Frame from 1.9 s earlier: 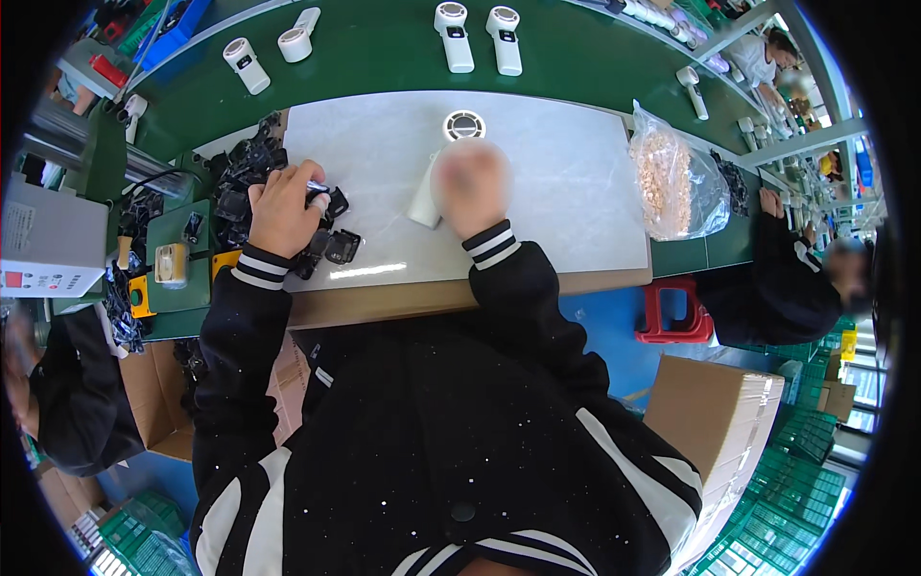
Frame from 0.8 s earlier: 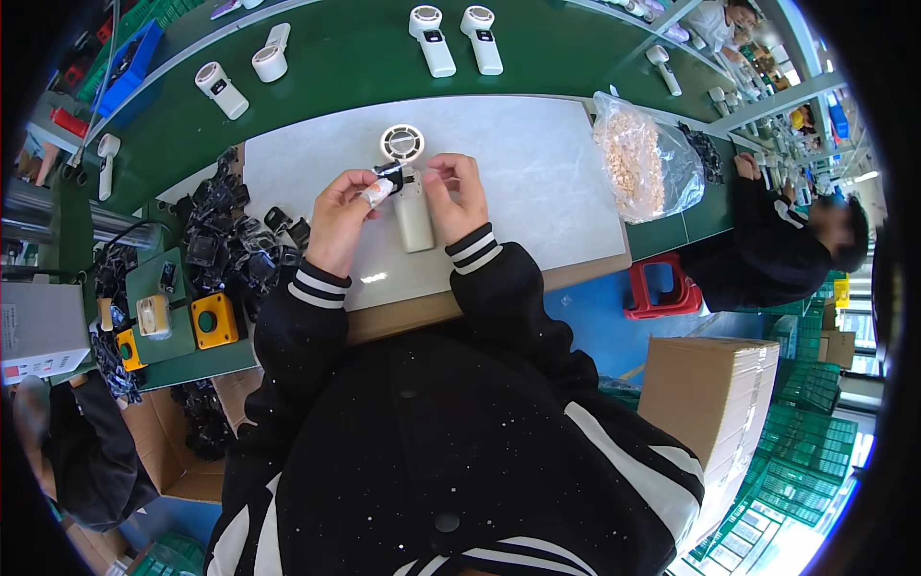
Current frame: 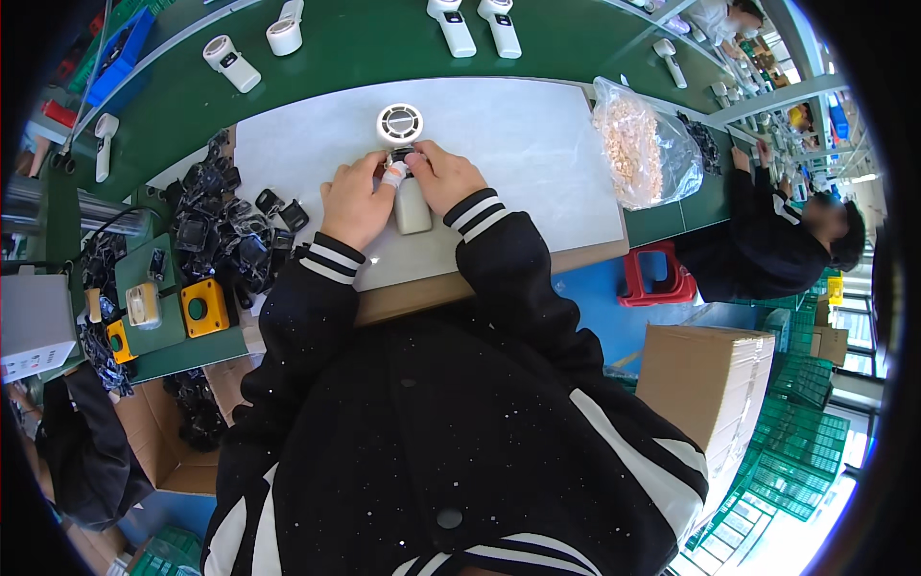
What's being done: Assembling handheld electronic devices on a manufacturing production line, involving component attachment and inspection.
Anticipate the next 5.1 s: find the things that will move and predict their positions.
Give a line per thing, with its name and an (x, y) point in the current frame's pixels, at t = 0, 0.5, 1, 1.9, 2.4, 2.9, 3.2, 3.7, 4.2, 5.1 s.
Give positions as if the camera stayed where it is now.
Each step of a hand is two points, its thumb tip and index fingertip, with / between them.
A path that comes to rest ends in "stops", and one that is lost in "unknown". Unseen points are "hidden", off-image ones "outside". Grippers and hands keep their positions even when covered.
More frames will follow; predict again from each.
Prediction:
white handheld fan: (407, 168) (408, 155) (409, 148) (401, 98) outside stops
white handheld fan: (286, 29) (286, 29) (286, 29) (286, 29) (286, 29) (316, 1) (406, 106) (415, 144) (418, 166) (418, 166)
small black display cover: (403, 157) (410, 158) (406, 131) (401, 94) outside stops
left hand: (387, 177)/(382, 161) (397, 186)/(395, 146) (396, 186)/(398, 155) (416, 160)/(387, 121) (423, 163)/(396, 125) (414, 160)/(371, 123) (417, 155)/(383, 113) (413, 185)/(391, 146) (288, 212)/(286, 183) (265, 215)/(265, 193)
right hand: (419, 164)/(419, 154) (421, 172)/(416, 140) (424, 165)/(417, 140) (447, 110)/(424, 134) (398, 24)/(417, 13) (359, 29)/(367, 10) (482, 84)/(448, 95) (629, 129)/(625, 127) (606, 141)/(606, 140) (610, 144)/(614, 145)

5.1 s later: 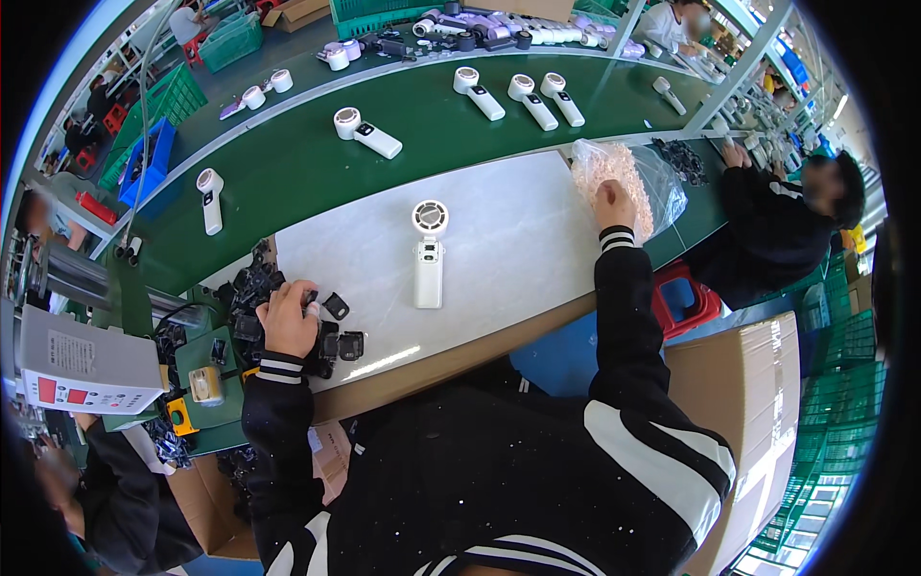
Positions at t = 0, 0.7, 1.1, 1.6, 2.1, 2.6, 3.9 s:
small black display cover: (309, 300) (452, 292) (443, 293) (438, 291) (410, 286) (406, 272) (431, 249)
left hand: (312, 309)/(310, 291) (453, 307)/(450, 297) (451, 309)/(447, 299) (448, 304)/(445, 291) (418, 289)/(405, 267) (395, 263)/(391, 246) (412, 253)/(409, 244)
right hand: (598, 193)/(601, 192) (530, 197)/(536, 200) (532, 196)/(534, 195) (527, 201)/(528, 199) (460, 251)/(459, 245) (431, 248)/(432, 241) (440, 245)/(440, 237)

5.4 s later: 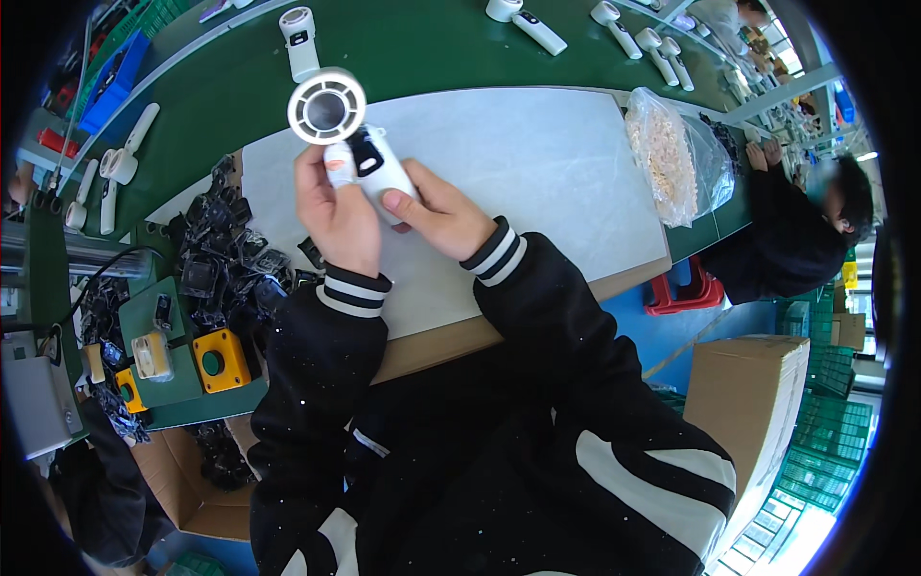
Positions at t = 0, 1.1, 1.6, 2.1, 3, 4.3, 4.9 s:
white handheld fan: (360, 151) outside stops
small black display cover: (364, 153) outside stops
left hand: (358, 168)/(351, 135) (443, 213)/(443, 155) (458, 223)/(471, 175) (464, 228)/(482, 184) (470, 232)/(488, 196) (494, 248)/(496, 216) (489, 246)/(492, 214)
right hand: (403, 174)/(389, 172) (406, 112)/(395, 99) (404, 116)/(394, 105) (402, 112)/(393, 106) (499, 72)/(487, 53) (646, 149)/(653, 151) (646, 143)/(646, 146)

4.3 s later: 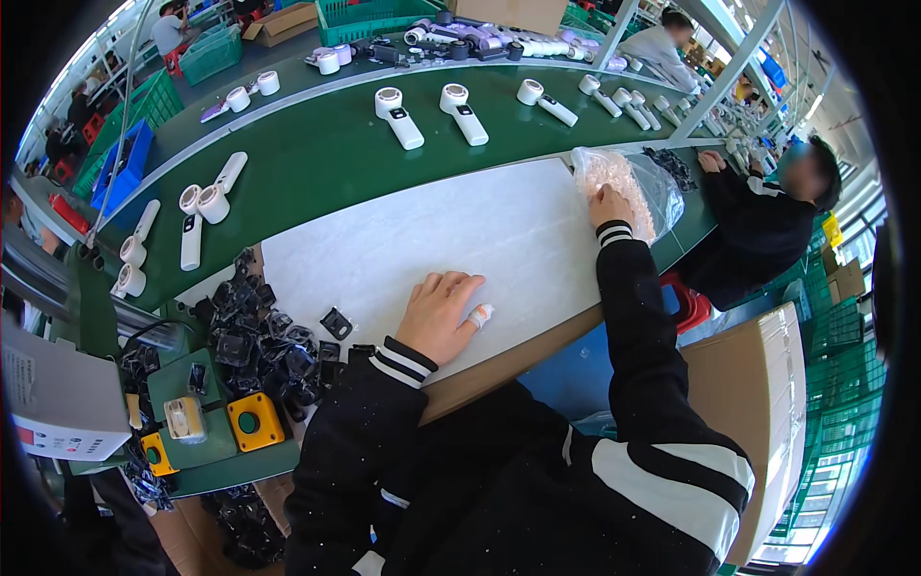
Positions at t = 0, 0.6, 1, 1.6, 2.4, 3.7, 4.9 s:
white handheld fan: (220, 187) (220, 187) (220, 187) (220, 187) (261, 163) (394, 265) (394, 265)
small black display cover: hidden hidden hidden hidden hidden (342, 317) (413, 237)
left hand: (481, 307)/(479, 281) (477, 306)/(475, 280) (479, 309)/(478, 281) (477, 309)/(476, 281) (277, 171)/(251, 163) (326, 327)/(321, 310) (367, 256)/(373, 227)
right hand: (599, 196)/(606, 196) (599, 191)/(600, 193) (599, 201)/(601, 203) (596, 172)/(594, 166) (421, 185)/(418, 185) (392, 263)/(391, 260) (389, 245)/(387, 233)

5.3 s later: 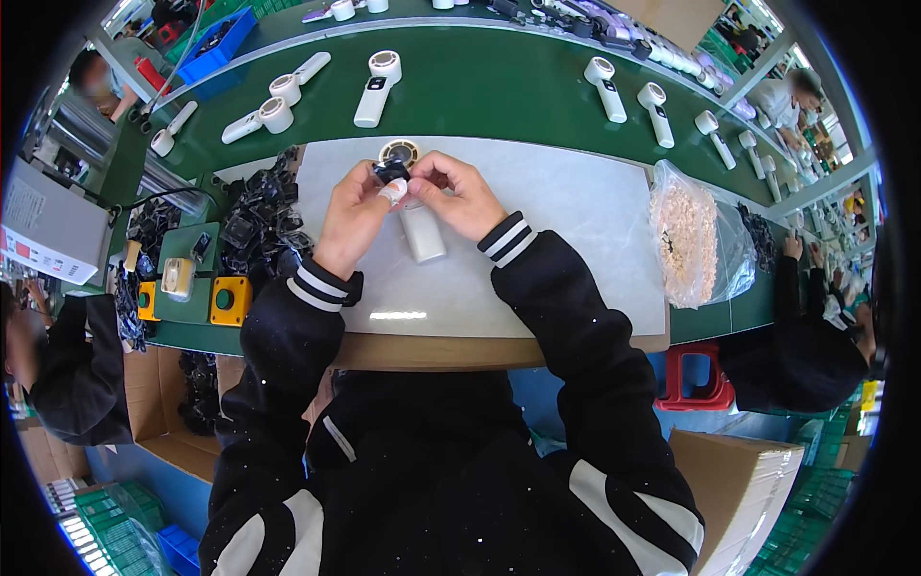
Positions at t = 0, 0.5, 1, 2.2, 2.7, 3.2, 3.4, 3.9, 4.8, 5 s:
white handheld fan: (413, 204) (413, 204) (426, 169) (446, 136) (547, 121) (587, 94) stops
white handheld fan: (298, 79) (298, 79) (298, 79) (298, 79) (298, 79) (298, 79) (348, 63) (337, 65) (443, 211) (443, 211)
small black display cover: (391, 173) (407, 194) (424, 162) (463, 163) (555, 118) (590, 91) stops
left hand: (398, 193)/(399, 171) (386, 207)/(387, 186) (409, 185)/(413, 159) (427, 168)/(427, 138) (464, 199)/(461, 174) (469, 203)/(471, 166) (455, 205)/(455, 170) (439, 166)/(384, 108) (395, 271)/(410, 237) (367, 301)/(380, 276)
right hand: (413, 188)/(414, 185) (429, 195)/(433, 205) (438, 179)/(437, 166) (444, 162)/(439, 145) (541, 131)/(530, 147) (382, 85)/(377, 70) (358, 89)/(354, 78) (402, 28)/(414, 43) (663, 206)/(666, 213) (666, 215)/(665, 222)

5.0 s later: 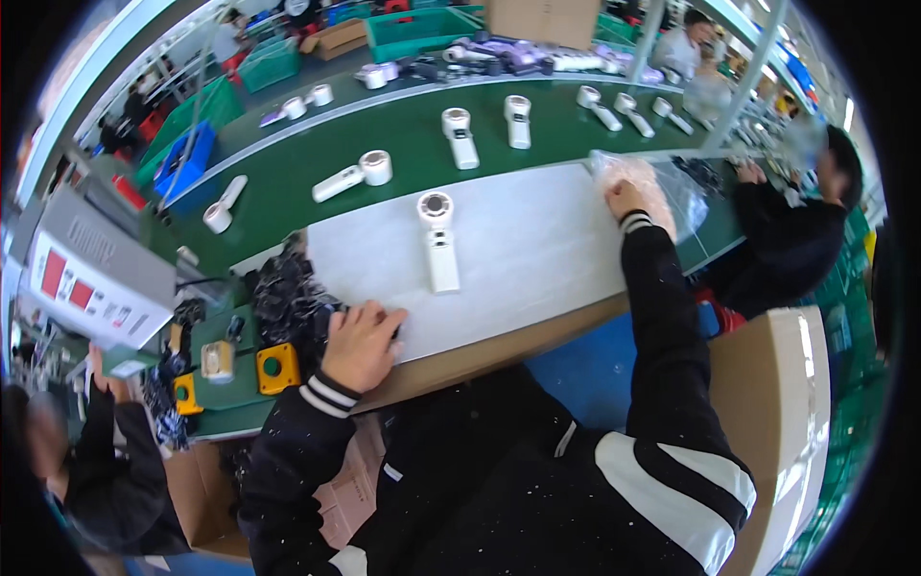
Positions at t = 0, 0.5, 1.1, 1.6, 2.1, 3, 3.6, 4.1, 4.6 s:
white handheld fan: (439, 240) (439, 240) (439, 240) (439, 240) (439, 240) (439, 240) (439, 240) (436, 239) (451, 213)
small black display cover: hidden hidden (340, 286) (352, 243) (396, 238) (405, 228) (425, 234) (427, 228) (440, 216)
left hand: (394, 342)/(399, 317) (360, 299)/(370, 276) (334, 283)/(336, 272) (347, 257)/(355, 232) (387, 246)/(389, 232) (391, 238)/(395, 226) (410, 240)/(410, 231) (412, 242)/(415, 227) (425, 242)/(426, 209)
right hand: (608, 192)/(610, 199) (605, 187)/(608, 187) (529, 193)/(525, 191) (455, 237)/(448, 238) (428, 242)/(426, 238) (430, 237)/(429, 231) (437, 234)/(438, 233) (440, 237)/(441, 223) (447, 229)/(443, 205)

